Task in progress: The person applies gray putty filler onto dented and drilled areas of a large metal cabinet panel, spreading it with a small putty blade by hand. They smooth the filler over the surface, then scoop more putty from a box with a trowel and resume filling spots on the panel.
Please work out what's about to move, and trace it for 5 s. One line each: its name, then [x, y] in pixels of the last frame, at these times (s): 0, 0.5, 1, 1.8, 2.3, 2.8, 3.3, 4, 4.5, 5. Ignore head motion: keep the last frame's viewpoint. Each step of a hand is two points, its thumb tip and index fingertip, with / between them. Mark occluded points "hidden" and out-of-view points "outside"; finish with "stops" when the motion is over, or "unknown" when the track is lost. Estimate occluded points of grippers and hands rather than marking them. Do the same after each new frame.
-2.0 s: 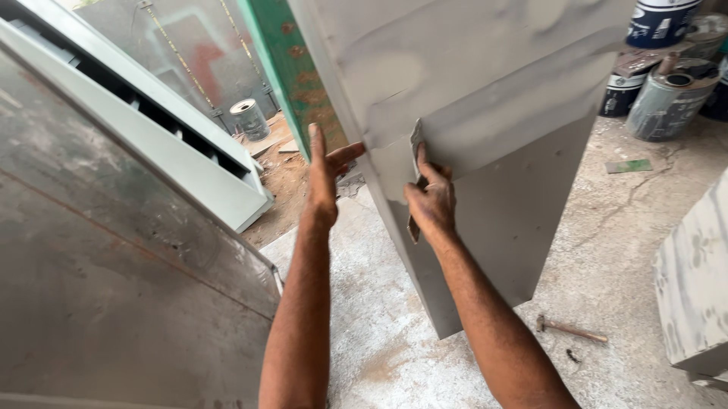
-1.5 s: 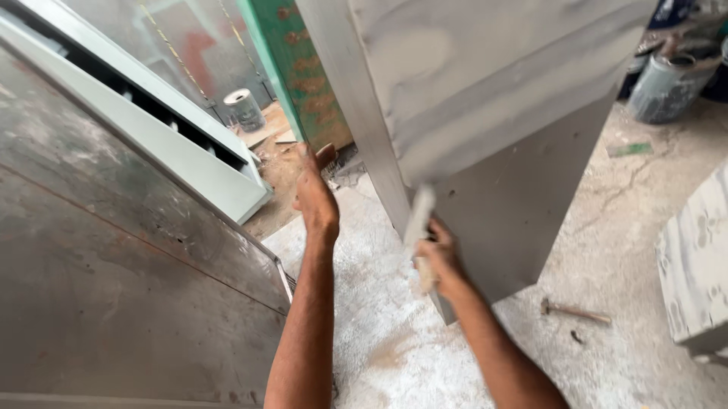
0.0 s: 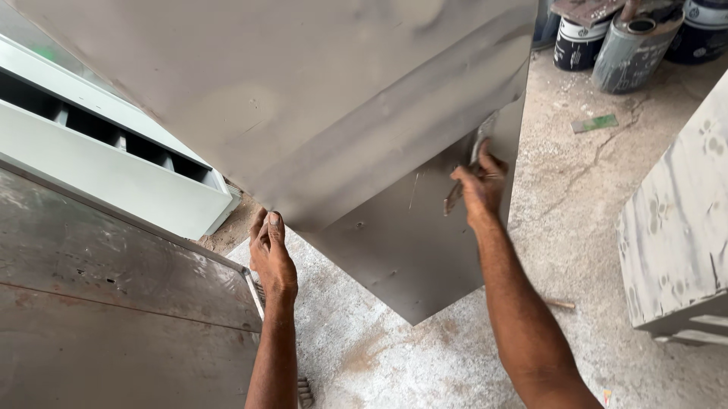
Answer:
flat metal putty blade: [469, 166] [378, 222] [328, 243] [498, 287] [510, 141] [458, 171] [355, 245] [408, 279] [471, 206] [475, 184]
left hand: [276, 215]/[280, 218] [280, 218]/[270, 208] [276, 215]/[300, 206] [407, 286]/[419, 250] [398, 305]/[385, 302] [227, 232]/[222, 204] [232, 220]/[244, 193] [262, 238]/[283, 216] [360, 279]/[318, 264] [370, 267]/[328, 272]
right hand: [454, 165]/[470, 139] [357, 227]/[387, 192] [294, 243]/[333, 217] [482, 280]/[510, 256] [499, 153]/[520, 114] [448, 184]/[462, 143] [343, 251]/[354, 211] [400, 295]/[402, 257] [470, 233]/[457, 218] [465, 217]/[456, 195]

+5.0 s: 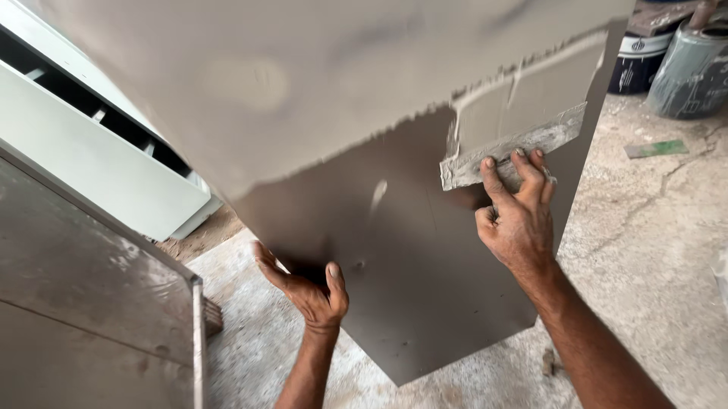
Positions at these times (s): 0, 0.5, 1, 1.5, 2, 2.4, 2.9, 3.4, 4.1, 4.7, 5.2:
flat metal putty blade: [513, 149] [559, 127] [579, 66] [472, 102] [316, 160] [235, 212] [510, 221] [627, 8] [513, 55] [289, 171] [394, 253]
left hand: [334, 262]/[260, 257] [341, 214]/[262, 204] [347, 212]/[271, 205] [344, 215]/[275, 198] [329, 244]/[312, 223] [329, 244]/[321, 241] [322, 240]/[302, 231] [320, 239]/[293, 224] [321, 246]/[300, 219] [317, 276]/[300, 217] [340, 267]/[308, 243]
right hand: [493, 207]/[482, 164] [549, 125]/[572, 76] [574, 72]/[599, 24] [464, 108]/[493, 64] [282, 176]/[324, 128] [237, 229]/[248, 175] [489, 229]/[488, 203] [614, 24]/outside [500, 53]/[499, 59] [280, 172]/[289, 159] [395, 284]/[387, 226]

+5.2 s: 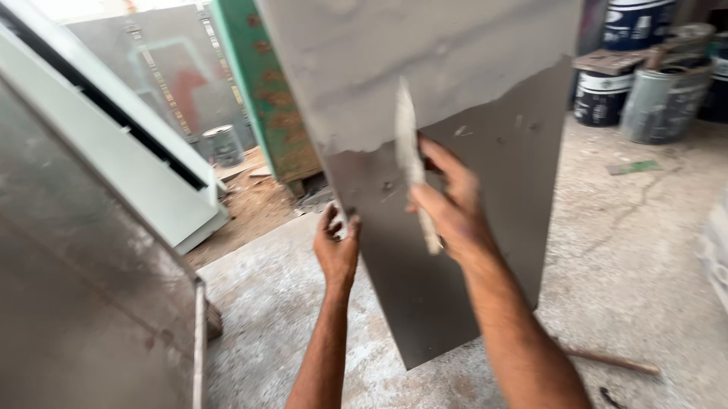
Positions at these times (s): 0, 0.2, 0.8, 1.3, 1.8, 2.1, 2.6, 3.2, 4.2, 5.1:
flat metal putty blade: [414, 165] [487, 157] [505, 170] [529, 140] [521, 125] [461, 151] [360, 187] [420, 237] [563, 100] [362, 195]
left hand: [360, 208]/[331, 192] [357, 201]/[333, 192] [347, 209]/[328, 206] [348, 222]/[340, 221] [348, 233]/[342, 225] [349, 244]/[346, 217] [357, 246]/[357, 224] [346, 278]/[338, 251] [363, 235]/[351, 224] [374, 260]/[357, 220]
right hand: [414, 190]/[407, 144] [486, 201]/[473, 169] [491, 206]/[486, 175] [529, 133]/[536, 107] [512, 135]/[528, 111] [449, 163]/[468, 131] [338, 201]/[368, 168] [439, 260]/[425, 236] [554, 110]/[563, 82] [355, 199]/[369, 172]

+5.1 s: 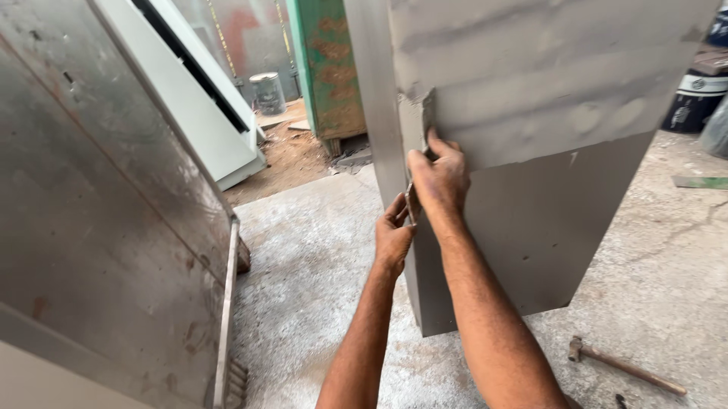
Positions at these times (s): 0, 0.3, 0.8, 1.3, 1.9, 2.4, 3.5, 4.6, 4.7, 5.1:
flat metal putty blade: [421, 153] [399, 189] [569, 186] [574, 227] [616, 189] [538, 204] [368, 260] [629, 171] [624, 173] [527, 206]
left hand: [421, 222]/[409, 179] [418, 227]/[414, 199] [420, 221]/[401, 202] [412, 230]/[393, 210] [405, 225]/[394, 204] [401, 229]/[405, 203] [354, 208]/[362, 186] [386, 179]/[353, 177] [386, 175]/[349, 176] [379, 170]/[354, 175]
right hand: [414, 156]/[432, 130] [406, 194]/[398, 172] [559, 224]/[551, 194] [563, 247]/[569, 217] [610, 192]/[632, 168] [529, 201]/[545, 180] [362, 258]/[375, 232] [621, 174]/[639, 152] [614, 177]/[632, 156] [521, 206]/[534, 184]

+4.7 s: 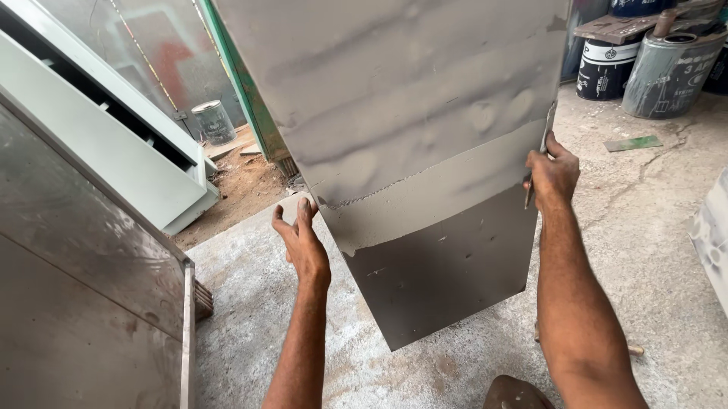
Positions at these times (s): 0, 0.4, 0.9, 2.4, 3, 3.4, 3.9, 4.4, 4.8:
flat metal putty blade: [539, 155] [458, 202] [346, 247] [482, 239] [372, 276] [340, 292] [498, 267] [522, 210] [420, 256]
left hand: [303, 200]/[274, 205] [294, 196]/[279, 202] [242, 203]/[247, 195] [307, 249]/[311, 246] [299, 240]/[317, 238] [287, 241]/[308, 232] [299, 245]/[310, 232] [310, 239]/[300, 237] [307, 225]/[299, 228]
right hand: [530, 160]/[543, 137] [451, 203]/[460, 179] [341, 252]/[349, 232] [471, 237]/[479, 223] [351, 278]/[379, 256] [317, 303]/[335, 274] [492, 259]/[508, 236] [514, 216]/[522, 191] [413, 262]/[422, 236]

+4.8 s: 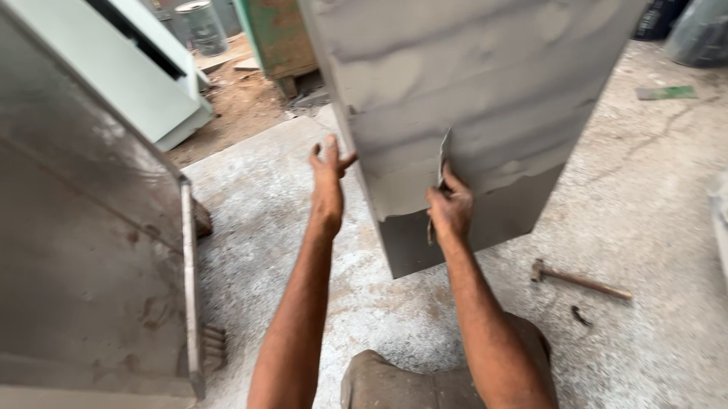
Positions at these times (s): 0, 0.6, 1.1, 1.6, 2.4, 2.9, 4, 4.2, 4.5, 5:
flat metal putty blade: [439, 184] [392, 242] [499, 206] [488, 226] [530, 196] [452, 221] [456, 263] [510, 236] [550, 201] [497, 209]
left hand: [327, 136]/[312, 142] [305, 168]/[308, 152] [339, 229]/[335, 219] [329, 240]/[328, 233] [323, 230]/[328, 225] [323, 232]/[338, 226] [323, 222]/[335, 208] [326, 221]/[335, 209] [320, 220]/[326, 209] [315, 219]/[325, 207]
right hand: [431, 190]/[443, 164] [390, 257]/[393, 225] [491, 227]/[488, 205] [468, 242]/[479, 216] [524, 200]/[538, 181] [439, 227]/[460, 203] [436, 263]/[458, 247] [495, 235]/[515, 218] [548, 192]/[570, 169] [488, 216]/[503, 189]

